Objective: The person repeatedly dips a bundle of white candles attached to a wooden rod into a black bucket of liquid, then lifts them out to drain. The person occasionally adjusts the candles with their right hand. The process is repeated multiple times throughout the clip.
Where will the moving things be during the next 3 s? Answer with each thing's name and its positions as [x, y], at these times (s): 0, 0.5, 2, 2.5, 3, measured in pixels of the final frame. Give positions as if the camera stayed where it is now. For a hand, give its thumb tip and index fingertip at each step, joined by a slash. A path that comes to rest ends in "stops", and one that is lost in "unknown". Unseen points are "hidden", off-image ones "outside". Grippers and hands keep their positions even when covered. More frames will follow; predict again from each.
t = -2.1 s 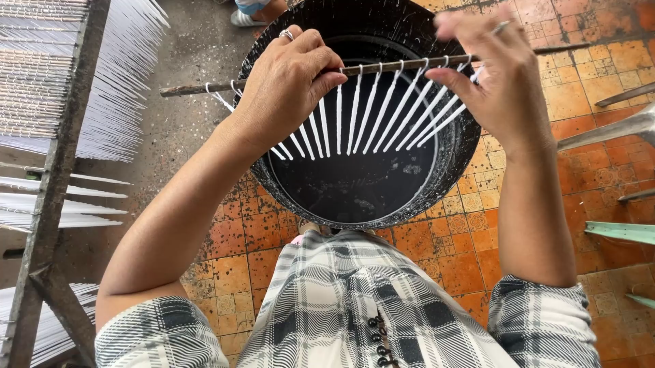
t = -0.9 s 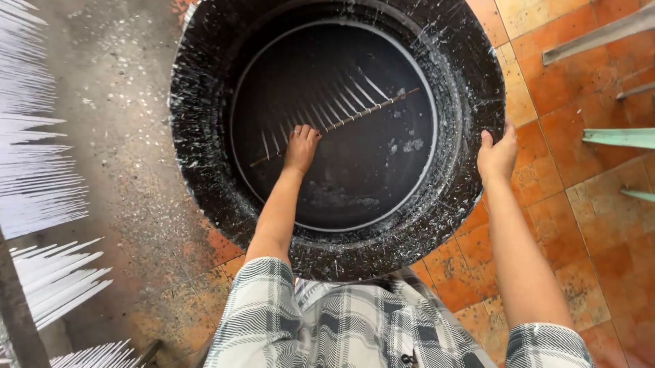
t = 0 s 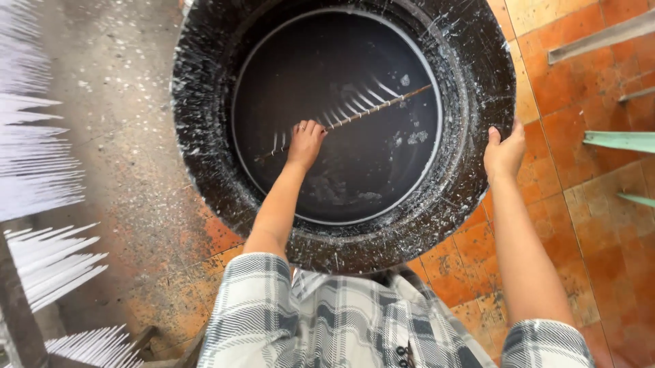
wooden rod with hanging white candles: [343, 118] [344, 116] [381, 245] [383, 222] [379, 181]
left hand: [328, 133]/[321, 130] [321, 115]/[314, 113] [332, 247]/[320, 226] unknown
right hand: [493, 130]/[511, 120] [495, 127]/[512, 111] [488, 189]/[492, 190] [485, 182]/[490, 185] [503, 101]/[595, 64]

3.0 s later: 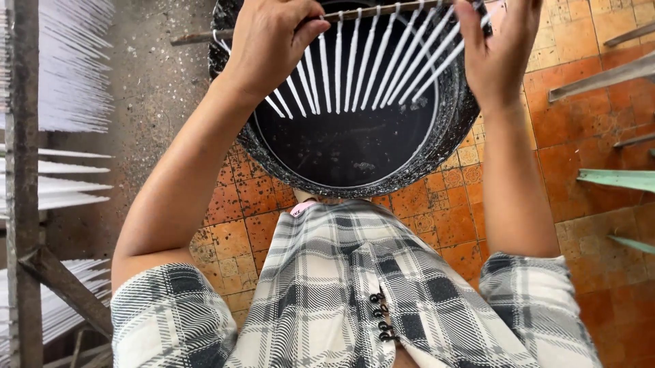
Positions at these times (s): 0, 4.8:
wooden rod with hanging white candles: [358, 51] [368, 62]
left hand: [328, 21]/[320, 19] [352, 39]/[341, 36]
right hand: outside [553, 0]/outside

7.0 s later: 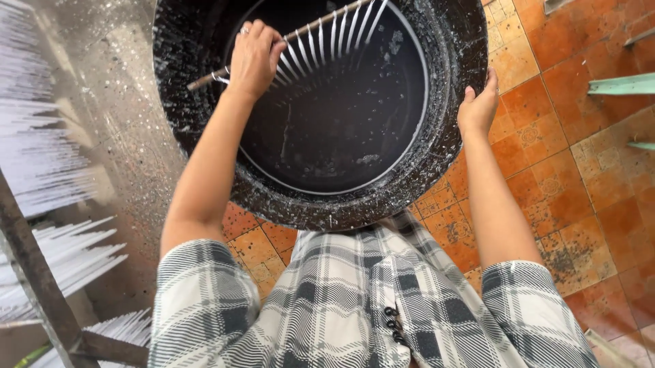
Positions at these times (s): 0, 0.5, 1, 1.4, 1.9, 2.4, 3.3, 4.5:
wooden rod with hanging white candles: [302, 49] [309, 67] [322, 96] [341, 142] [329, 143] [323, 143] [312, 109] [350, 109]
right hand: [471, 88]/[491, 70] [464, 81]/[485, 62] [469, 92]/[488, 76] [415, 115]/[436, 105] [372, 83]/[454, 64] [372, 82]/[444, 59] [462, 76]/[492, 50] [463, 83]/[488, 61]

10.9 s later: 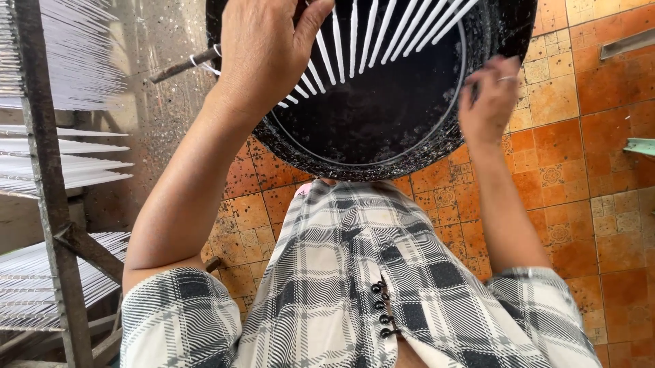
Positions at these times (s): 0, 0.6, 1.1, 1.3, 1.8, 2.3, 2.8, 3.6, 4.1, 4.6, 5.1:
wooden rod with hanging white candles: hidden [365, 35] [379, 40] [378, 44] [371, 1] [375, 13] [357, 66] [353, 66] [364, 82] [363, 76] [368, 69]
right hand: [465, 88]/[471, 82] [501, 86]/[530, 63] [503, 86]/[525, 68] [503, 86]/[524, 69] [503, 76]/[520, 58] outside [425, 5]/outside [418, 7]/outside [552, 21]/outside [468, 103]/[468, 93] [494, 79]/[548, 54]

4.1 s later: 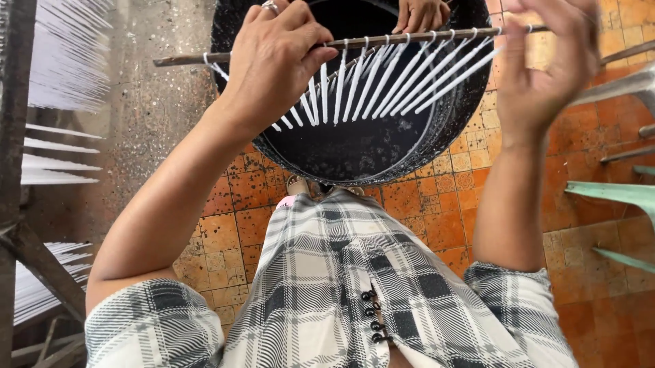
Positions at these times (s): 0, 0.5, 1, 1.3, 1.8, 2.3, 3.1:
wooden rod with hanging white candles: [360, 72] [360, 66] [366, 58] [370, 48] [345, 7] [352, 48] [349, 37]
left hand: [336, 49]/[328, 38] [336, 46]/[326, 35] [340, 32]/[327, 25] [342, 31]/[330, 23] outside [334, 59]/[329, 55] [332, 41]/[326, 38]
right hand: [507, 23]/outside [438, 125]/[438, 116] [458, 110]/[500, 92] [463, 114]/[488, 101] [464, 115]/[484, 101] [465, 116]/[485, 105] [465, 120]/[484, 108]

